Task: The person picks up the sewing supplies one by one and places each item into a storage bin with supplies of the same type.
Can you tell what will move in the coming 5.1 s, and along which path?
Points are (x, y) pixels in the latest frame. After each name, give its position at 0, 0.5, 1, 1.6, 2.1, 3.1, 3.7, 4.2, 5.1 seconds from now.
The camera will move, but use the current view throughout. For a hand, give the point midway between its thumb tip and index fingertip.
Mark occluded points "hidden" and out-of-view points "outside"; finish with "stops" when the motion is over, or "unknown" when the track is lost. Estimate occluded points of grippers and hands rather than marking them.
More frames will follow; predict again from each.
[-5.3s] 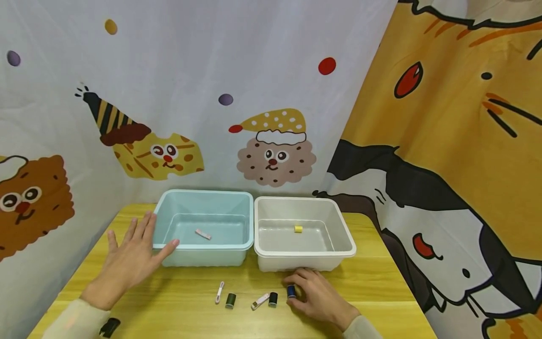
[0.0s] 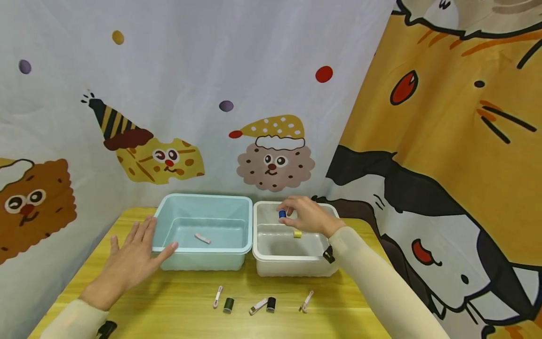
blue thread spool: (282, 215) (281, 213) (282, 211) (275, 243) stops
right hand: (279, 217) (278, 215) (279, 214) (279, 212) (280, 212) (284, 218) (286, 232) (288, 246) (296, 276)

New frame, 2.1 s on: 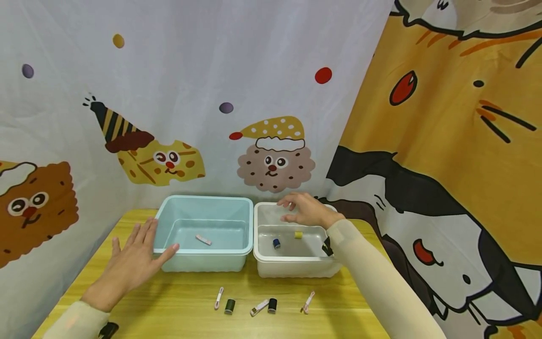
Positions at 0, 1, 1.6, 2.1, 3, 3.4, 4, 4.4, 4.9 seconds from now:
right hand: (280, 213) (284, 219) (287, 233) (289, 247) (296, 276) (299, 286) (306, 296) (310, 297) (310, 301)

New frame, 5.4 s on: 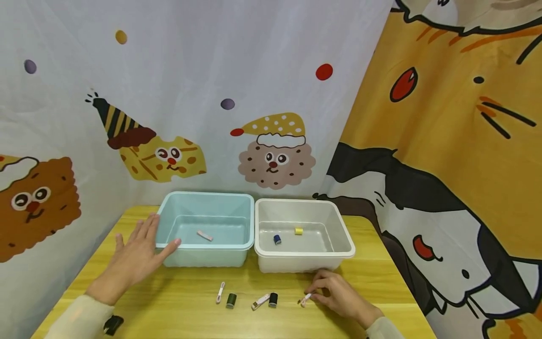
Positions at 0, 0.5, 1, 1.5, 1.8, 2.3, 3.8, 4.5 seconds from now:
small pink clip: (306, 299) (305, 298) (305, 296) (302, 294) (302, 291) (299, 287) (285, 264) (266, 249)
right hand: (310, 299) (309, 299) (309, 297) (307, 296) (308, 294) (306, 292) (291, 268) (271, 253)

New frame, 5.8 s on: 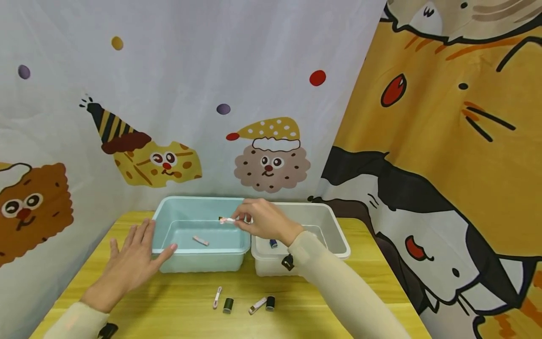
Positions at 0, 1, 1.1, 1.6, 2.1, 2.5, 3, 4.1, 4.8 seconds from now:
small pink clip: (228, 220) (215, 208) (215, 207) (214, 204) (217, 202) (220, 232) stops
right hand: (235, 224) (219, 211) (219, 209) (218, 206) (220, 205) (215, 201) (216, 202) (225, 216) (235, 233)

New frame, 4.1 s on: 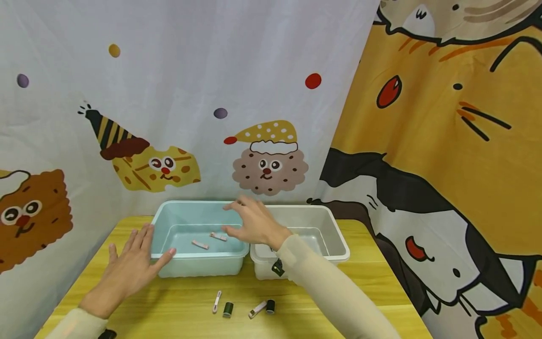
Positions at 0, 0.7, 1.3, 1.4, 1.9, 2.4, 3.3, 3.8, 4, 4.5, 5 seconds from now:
right hand: (223, 219) (234, 236) (244, 247) (245, 249) (250, 259) (256, 268) (264, 286) (267, 294) (268, 296) (268, 304) (269, 308)

